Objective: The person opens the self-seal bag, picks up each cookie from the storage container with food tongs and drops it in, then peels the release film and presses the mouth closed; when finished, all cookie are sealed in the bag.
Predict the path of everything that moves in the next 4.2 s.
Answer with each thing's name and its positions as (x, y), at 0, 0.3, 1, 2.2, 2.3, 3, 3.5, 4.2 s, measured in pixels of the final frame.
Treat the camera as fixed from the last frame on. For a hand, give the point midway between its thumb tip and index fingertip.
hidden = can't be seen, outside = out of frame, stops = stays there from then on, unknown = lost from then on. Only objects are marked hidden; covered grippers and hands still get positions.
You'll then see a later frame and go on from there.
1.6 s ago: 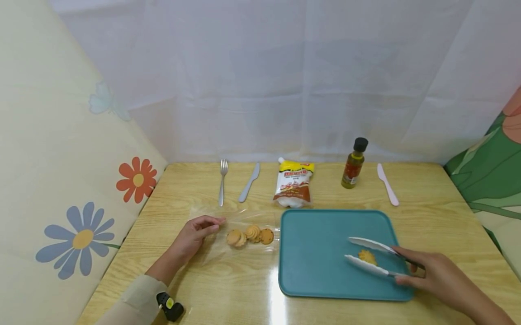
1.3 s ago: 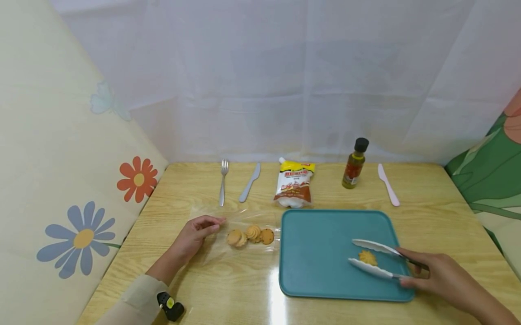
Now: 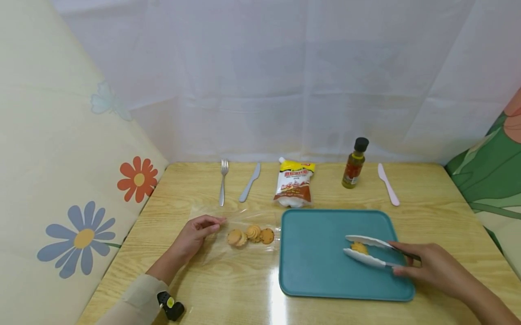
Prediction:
white-tipped food tongs: (389, 255) (377, 249) (343, 233) (282, 222) (278, 223) (270, 222) (279, 222) (320, 229)
small round cookie: (360, 248) (348, 243) (318, 232) (260, 226) (255, 227) (248, 228) stops
right hand: (369, 256) (357, 248) (327, 232) (266, 222) (261, 223) (253, 222) (265, 221) (304, 229)

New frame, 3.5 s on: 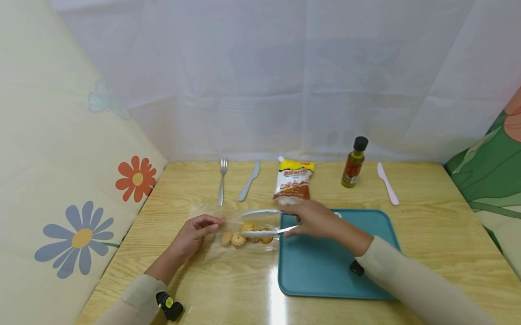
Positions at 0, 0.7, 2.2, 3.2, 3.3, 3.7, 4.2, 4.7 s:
white-tipped food tongs: (278, 222) (319, 229) (417, 243) (450, 259) stops
left hand: (206, 222) (205, 222) (205, 222) (205, 223) (206, 223) (209, 225) (215, 230) (224, 224)
right hand: (264, 221) (303, 228) (389, 227) (428, 237) (427, 237) (432, 240) (431, 238) (388, 217)

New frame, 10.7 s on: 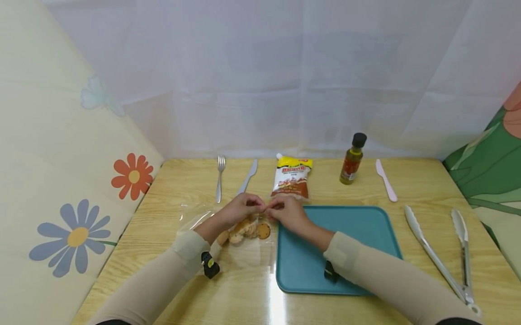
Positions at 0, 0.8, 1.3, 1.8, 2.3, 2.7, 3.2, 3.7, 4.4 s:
thin release film strip: hidden hidden (274, 230) (276, 240) (284, 246) (290, 251) (292, 264) (309, 264) (370, 234)
right hand: (250, 209) (252, 210) (257, 213) (264, 220) (276, 234) (291, 249) (300, 263) (320, 246) (387, 221)

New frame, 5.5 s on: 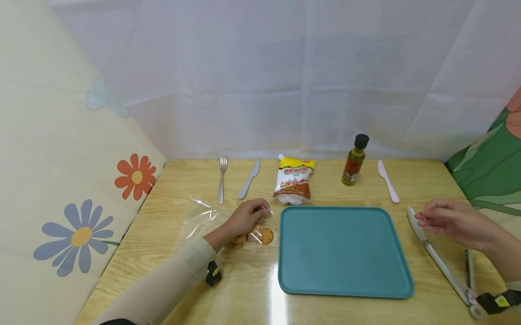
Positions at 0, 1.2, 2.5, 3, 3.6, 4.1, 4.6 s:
thin release film strip: (399, 227) (392, 214) hidden hidden hidden hidden hidden
left hand: (253, 210) (254, 210) (253, 210) (253, 211) (253, 209) (247, 203) (224, 182)
right hand: (404, 212) (380, 204) (312, 219) (259, 239) (240, 252) (236, 257) (254, 226)

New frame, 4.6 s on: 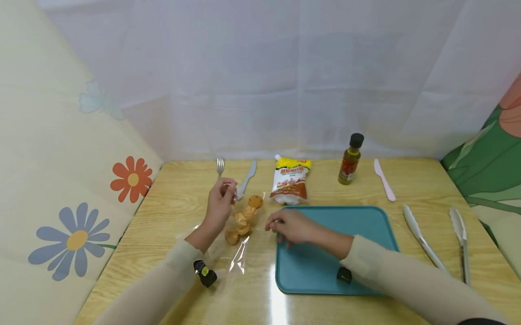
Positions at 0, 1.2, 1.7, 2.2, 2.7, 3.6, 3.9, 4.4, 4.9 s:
clear self-seal bag with cookies: (232, 233) (236, 203) stops
left hand: (221, 183) (175, 172) (182, 174) (178, 173) (177, 176) (185, 178) (186, 179) (199, 172) (221, 183)
right hand: (251, 226) (252, 178) (257, 169) (258, 166) (256, 170) (256, 172) stops

